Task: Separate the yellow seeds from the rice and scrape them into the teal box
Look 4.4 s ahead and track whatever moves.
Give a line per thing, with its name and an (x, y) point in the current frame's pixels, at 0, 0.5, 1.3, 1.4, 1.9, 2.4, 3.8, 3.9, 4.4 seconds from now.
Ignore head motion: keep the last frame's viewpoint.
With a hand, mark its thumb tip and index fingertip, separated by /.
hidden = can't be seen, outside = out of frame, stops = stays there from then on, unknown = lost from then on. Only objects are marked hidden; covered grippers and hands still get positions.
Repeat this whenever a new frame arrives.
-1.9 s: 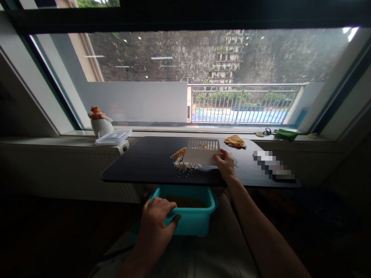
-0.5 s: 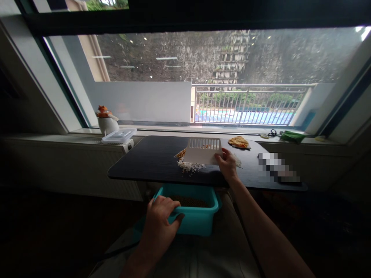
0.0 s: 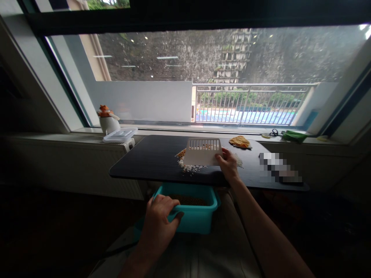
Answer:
white slotted plastic scraper: (203, 152) (204, 153) (203, 156) (203, 157) (205, 159) (212, 153) (215, 152) (214, 152) (217, 153)
teal plastic box: (185, 208) (185, 209) (185, 209) (185, 209) (186, 209) (187, 208) (194, 207) stops
left hand: (177, 211)/(180, 208) (177, 211)/(180, 207) (177, 211)/(180, 207) (177, 211)/(180, 207) (176, 211)/(180, 207) (179, 209)/(182, 205) (185, 207)/(188, 205) stops
right hand: (216, 154)/(218, 149) (217, 154)/(218, 150) (216, 155)/(218, 150) (216, 155)/(218, 151) (219, 154)/(219, 152) (227, 155)/(228, 152) (228, 154)/(231, 153) (227, 155)/(230, 153) (230, 155)/(233, 153)

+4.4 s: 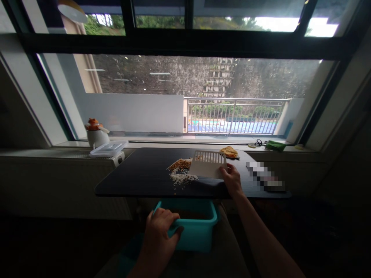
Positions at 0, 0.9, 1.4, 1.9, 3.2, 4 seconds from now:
white slotted plastic scraper: (208, 164) (207, 166) (206, 166) (204, 166) (193, 174) (201, 164)
right hand: (220, 166)/(222, 164) (219, 166)/(221, 164) (218, 166)/(220, 164) (216, 167)/(218, 164) (208, 172)/(209, 169) (212, 165)/(214, 163)

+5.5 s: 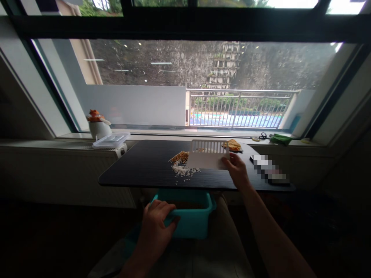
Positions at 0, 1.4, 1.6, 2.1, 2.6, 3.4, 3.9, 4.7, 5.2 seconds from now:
white slotted plastic scraper: (209, 154) (207, 157) (205, 158) (210, 157) (211, 160) (210, 162) (209, 164) (202, 155) (203, 156)
right hand: (223, 157)/(225, 155) (217, 159)/(217, 158) (216, 160)/(216, 159) (221, 160)/(221, 159) (223, 162)/(224, 160) (223, 162)/(223, 160) (223, 162)/(222, 161) (214, 156)/(214, 153) (216, 157)/(215, 155)

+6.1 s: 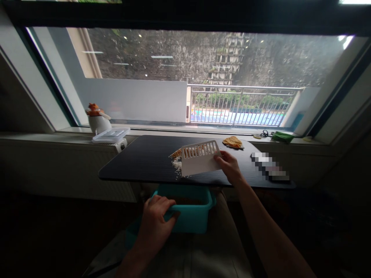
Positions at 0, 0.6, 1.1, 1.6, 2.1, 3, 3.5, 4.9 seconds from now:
white slotted plastic scraper: (201, 158) (209, 151) (208, 152) (208, 154) (207, 159) (202, 165) (222, 155) (212, 149)
right hand: (214, 155)/(213, 153) (221, 150)/(222, 149) (221, 152)/(221, 150) (221, 154)/(222, 152) (221, 159)/(221, 159) (212, 173)/(210, 170) (232, 161)/(231, 159) (222, 154)/(222, 153)

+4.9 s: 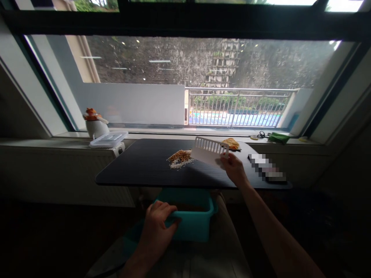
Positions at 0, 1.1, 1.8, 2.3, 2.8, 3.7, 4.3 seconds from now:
white slotted plastic scraper: (210, 152) (199, 158) (206, 157) stops
right hand: (220, 156)/(220, 156) (211, 162)/(210, 161) (218, 159)/(218, 157) (216, 160)/(216, 158) (217, 159)/(217, 158) stops

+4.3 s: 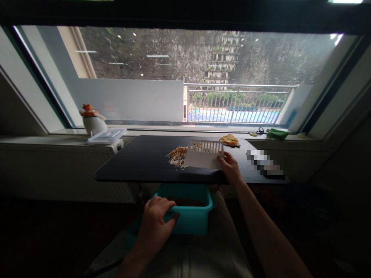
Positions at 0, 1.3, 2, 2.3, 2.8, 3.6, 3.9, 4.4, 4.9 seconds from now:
white slotted plastic scraper: (205, 154) (200, 154) (200, 152) (199, 154) (198, 155) (201, 153) (193, 160) (203, 153) (200, 153)
teal plastic box: (182, 210) (180, 209) (176, 206) stops
right hand: (217, 155)/(217, 152) (213, 156)/(212, 151) (212, 154)/(211, 151) (211, 155)/(210, 152) (211, 156)/(210, 152) (212, 156)/(210, 152) (207, 159)/(205, 155) (215, 154)/(214, 151) (213, 155)/(212, 151)

